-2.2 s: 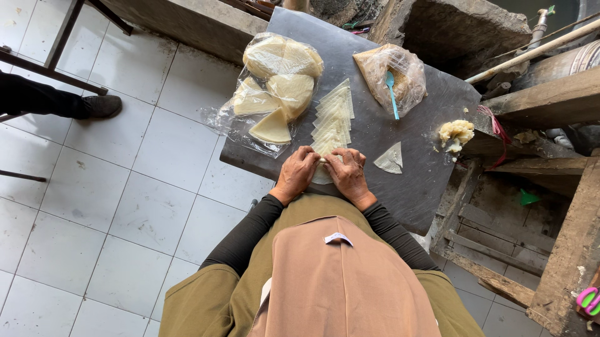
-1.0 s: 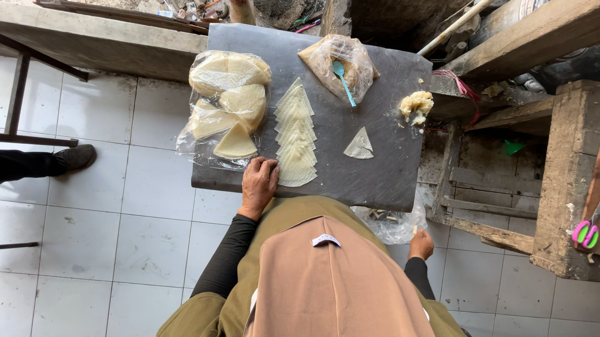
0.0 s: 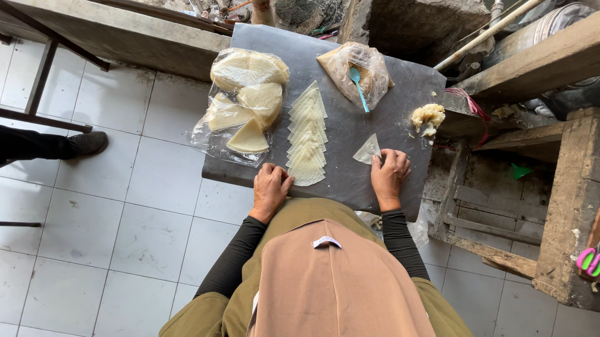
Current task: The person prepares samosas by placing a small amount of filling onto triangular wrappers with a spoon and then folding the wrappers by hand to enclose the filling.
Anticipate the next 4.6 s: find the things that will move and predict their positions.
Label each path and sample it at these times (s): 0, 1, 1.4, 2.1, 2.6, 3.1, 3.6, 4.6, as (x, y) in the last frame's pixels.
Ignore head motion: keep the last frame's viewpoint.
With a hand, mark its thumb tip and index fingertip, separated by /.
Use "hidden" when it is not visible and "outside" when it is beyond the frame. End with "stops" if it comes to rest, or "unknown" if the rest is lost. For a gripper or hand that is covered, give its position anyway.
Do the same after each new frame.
creased triangular wrapper: (368, 151) (416, 159) (411, 163) stops
triangular samosa wrapper: (307, 174) (307, 174) (303, 176) (333, 150) (347, 146) (346, 145) (340, 149) (340, 149)
left hand: (293, 179)/(285, 179) (293, 179)/(286, 178) (295, 173)/(290, 175) (294, 172)/(291, 166) (326, 163)/(326, 159) (334, 153)/(328, 150) (329, 152)/(325, 150) (326, 152)/(322, 150)
right hand: (374, 158)/(382, 154) (389, 162)/(395, 158) (304, 190)/(302, 173) (345, 147)/(344, 144) (346, 161)/(342, 155) (344, 162)/(341, 151) (355, 102)/(363, 96) (367, 101)/(367, 99)

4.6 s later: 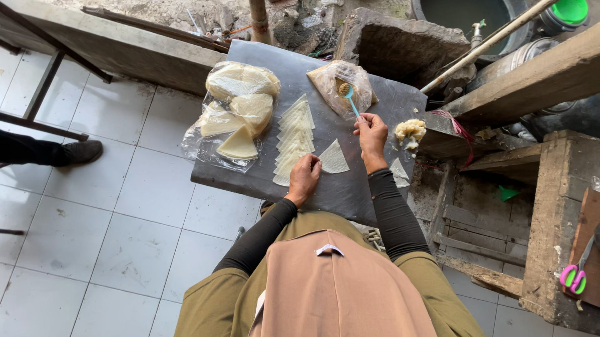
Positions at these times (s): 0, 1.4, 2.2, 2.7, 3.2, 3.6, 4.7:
blue plastic spoon: (353, 106) (350, 164) (361, 118) (357, 105) stops
left hand: (320, 163)/(317, 162) (318, 163)/(315, 161) (318, 166)/(316, 161) (320, 168)/(319, 161) (321, 169)/(320, 164) (321, 170)/(320, 165) (329, 172)/(329, 166)
right hand: (360, 116)/(360, 115) (365, 172)/(366, 168) (376, 130)/(375, 127) (359, 151)/(363, 144) (345, 178)/(349, 172) (346, 174)/(350, 170) (346, 177)/(349, 175)

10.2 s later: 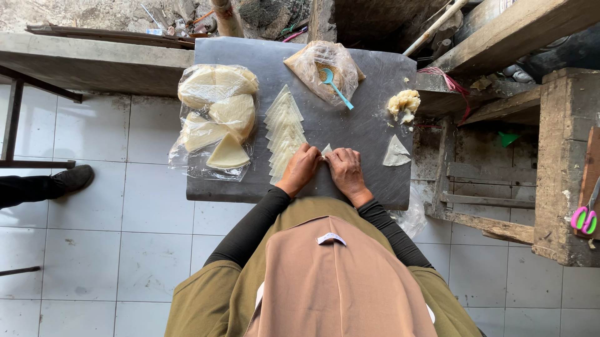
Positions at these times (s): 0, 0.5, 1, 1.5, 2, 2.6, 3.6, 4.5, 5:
triangular samosa wrapper: (325, 154) (326, 151) (324, 142) (323, 141) (403, 174) hidden hidden hidden hidden
triangular samosa wrapper: hidden hidden hidden (292, 172) (292, 172) (292, 172) (325, 147) stops
left hand: (321, 159)/(318, 156) (318, 153)/(317, 150) (314, 152)/(315, 148) (290, 164)/(288, 159) (274, 183)/(266, 179) (278, 176)/(272, 176) (316, 151)/(313, 147) (311, 154)/(309, 149) (311, 157)/(310, 151)
right hand: (327, 158)/(327, 155) (332, 161)/(328, 152) (317, 150)/(328, 124) (327, 146)/(328, 137) (405, 182)/(409, 179) (431, 210)/(439, 208) (359, 134)/(362, 128) (342, 97)/(344, 94) (361, 112)/(360, 111)

